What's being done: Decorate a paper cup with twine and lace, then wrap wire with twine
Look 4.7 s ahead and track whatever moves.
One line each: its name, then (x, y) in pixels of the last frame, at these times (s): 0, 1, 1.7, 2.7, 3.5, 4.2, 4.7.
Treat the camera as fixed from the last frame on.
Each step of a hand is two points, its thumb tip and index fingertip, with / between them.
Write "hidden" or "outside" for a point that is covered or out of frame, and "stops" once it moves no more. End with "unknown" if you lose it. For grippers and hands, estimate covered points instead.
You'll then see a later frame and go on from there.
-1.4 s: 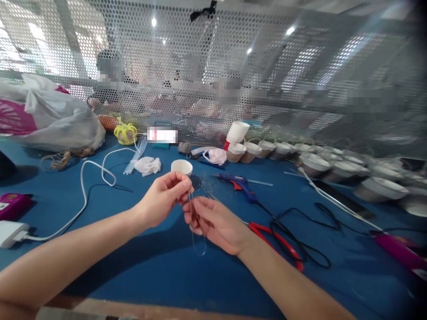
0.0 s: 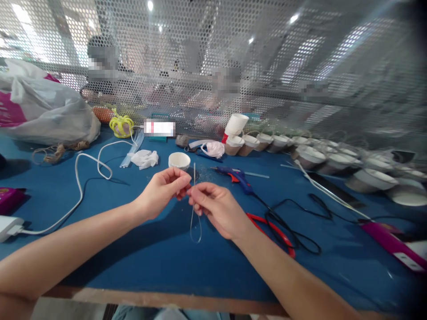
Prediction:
thin silver wire: (195, 203) (203, 192) (208, 188) (207, 199) (183, 185) (171, 169) (179, 172)
blue-handled pliers: (201, 154) (201, 154) (201, 154) (201, 154) (201, 151) (212, 130) (214, 148)
left hand: (193, 177)/(187, 184) (205, 206)/(200, 215) (209, 217)/(200, 220) (199, 210)/(213, 206) (185, 184)/(189, 191) (182, 170)/(180, 178) (190, 171)/(184, 181)
right hand: (189, 191)/(190, 195) (204, 179)/(202, 183) (206, 177)/(204, 180) (202, 180)/(201, 182) (198, 156)/(199, 153) (217, 132)/(214, 132) (225, 159)/(225, 155)

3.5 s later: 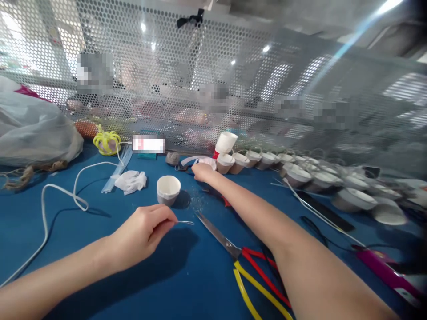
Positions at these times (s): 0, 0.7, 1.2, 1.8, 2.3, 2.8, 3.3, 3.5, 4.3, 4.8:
thin silver wire: (170, 221) (155, 202) (164, 210) (176, 235) (175, 232) (166, 216) (164, 227) (165, 231) (166, 221) (170, 216)
blue-handled pliers: (191, 169) (201, 150) (204, 186) (218, 219) (209, 213) (204, 224) (198, 228) (198, 232) (198, 228) (196, 225)
left hand: (172, 220)/(176, 228) (168, 204)/(166, 212) (177, 211)/(170, 219) (189, 227)/(180, 245) (183, 230)/(185, 236) (176, 213)/(177, 223) (175, 224)/(171, 235) (175, 228)/(169, 240) (174, 218)/(173, 228) (172, 217)/(178, 219)
right hand: (188, 174)/(189, 171) (206, 152)/(203, 152) (217, 199)/(217, 194) (207, 224)/(196, 192) (190, 218)/(188, 204) (192, 229)/(189, 207) (190, 234)/(185, 209) (190, 237)/(184, 214) (188, 235)/(183, 218) (187, 234)/(184, 214)

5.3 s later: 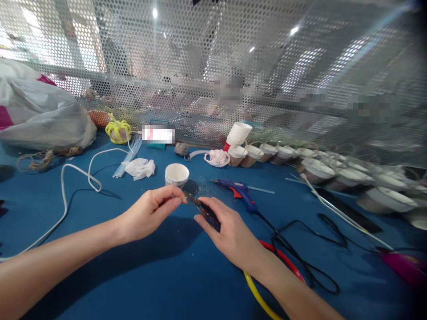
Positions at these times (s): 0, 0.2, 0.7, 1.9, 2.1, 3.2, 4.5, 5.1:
thin silver wire: (180, 198) (179, 197) (177, 198) (178, 198) (178, 198) (179, 200) (148, 233) (144, 213)
blue-handled pliers: (206, 212) (206, 211) (202, 209) (203, 211) (204, 212) (205, 213) (204, 222) (205, 219)
left hand: (181, 199)/(185, 205) (181, 198)/(183, 206) (184, 200)/(182, 208) (184, 202)/(187, 207) (186, 201)/(186, 209) (185, 200)/(183, 207) (180, 208)/(186, 216) (178, 201)/(181, 217)
right hand: (195, 214)/(193, 203) (195, 214)/(192, 203) (192, 221)/(190, 202) (194, 216)/(192, 202) (195, 216)/(192, 206) (191, 217)/(189, 203) (191, 225)/(184, 214) (194, 221)/(189, 210)

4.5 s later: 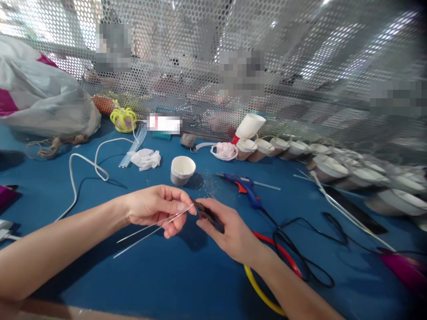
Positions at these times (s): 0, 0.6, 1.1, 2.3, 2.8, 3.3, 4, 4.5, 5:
thin silver wire: (156, 227) (152, 208) (165, 211) (165, 210) (161, 210) (158, 218) (157, 231) (186, 193) (178, 222)
blue-handled pliers: (210, 217) (211, 214) (211, 210) (210, 208) (208, 209) (206, 207) (209, 213) stops
left hand: (188, 205)/(193, 212) (186, 198)/(188, 213) (195, 196)/(188, 204) (188, 201)/(186, 205) (180, 199)/(184, 203) (187, 199)/(182, 202) (192, 208)/(183, 214) (185, 195)/(180, 200) (193, 203)/(182, 208)
right hand: (196, 219)/(190, 208) (200, 215)/(195, 205) (198, 212)/(194, 200) (199, 212)/(197, 198) (198, 212)/(197, 200) (197, 209)/(195, 200) (198, 215)/(194, 204) (196, 208)/(193, 204) (196, 209)/(192, 202)

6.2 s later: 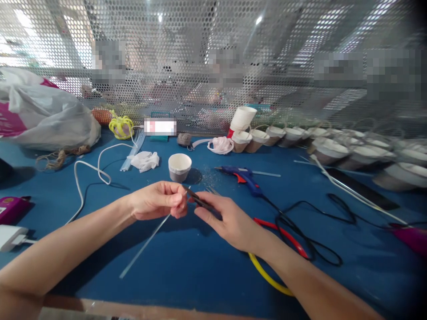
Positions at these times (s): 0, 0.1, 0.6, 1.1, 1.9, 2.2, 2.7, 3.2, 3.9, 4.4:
thin silver wire: (160, 226) (177, 207) (160, 214) (181, 210) (176, 222) (174, 204) (186, 185) (182, 208) (179, 202) (181, 195)
left hand: (186, 195)/(176, 205) (195, 200)/(178, 203) (184, 190)/(184, 208) (188, 191)/(177, 200) (194, 196)/(181, 207) (188, 193)/(185, 203) (179, 189)/(174, 197) (192, 203)/(179, 207) (184, 187)/(185, 200) (187, 193)/(176, 200)
right hand: (193, 207)/(186, 205) (194, 202)/(188, 199) (197, 205)/(190, 207) (192, 206)/(187, 198) (192, 205)/(187, 200) (193, 203)/(186, 198) (193, 199)/(190, 196) (194, 200)/(190, 197) (193, 205)/(185, 201) (193, 202)/(188, 198)

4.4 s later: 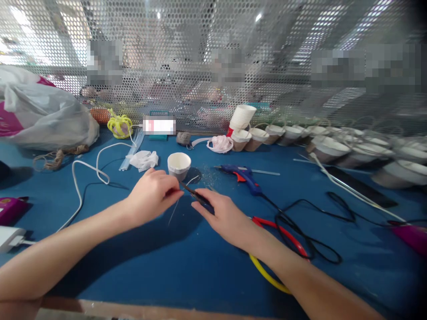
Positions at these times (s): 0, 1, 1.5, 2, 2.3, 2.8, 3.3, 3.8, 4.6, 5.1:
thin silver wire: (180, 194) (174, 204) (178, 196) (181, 199) (183, 186) (180, 200) (184, 192) (185, 185) (185, 189) (185, 189)
left hand: (186, 192)/(176, 199) (182, 194)/(177, 204) (186, 192)/(174, 197) (180, 190)/(185, 204) (188, 195)/(177, 199) (189, 196)/(178, 207) (182, 189)/(182, 204) (186, 193)/(177, 200) (192, 198)/(176, 207) (184, 191)/(181, 201)
right hand: (192, 201)/(188, 197) (193, 204)/(185, 204) (190, 206)/(184, 197) (193, 206)/(184, 206) (192, 201)/(186, 198) (192, 202)/(184, 201) (194, 201)/(188, 202) (192, 202)/(185, 195) (192, 202)/(187, 201) (195, 202)/(186, 201)

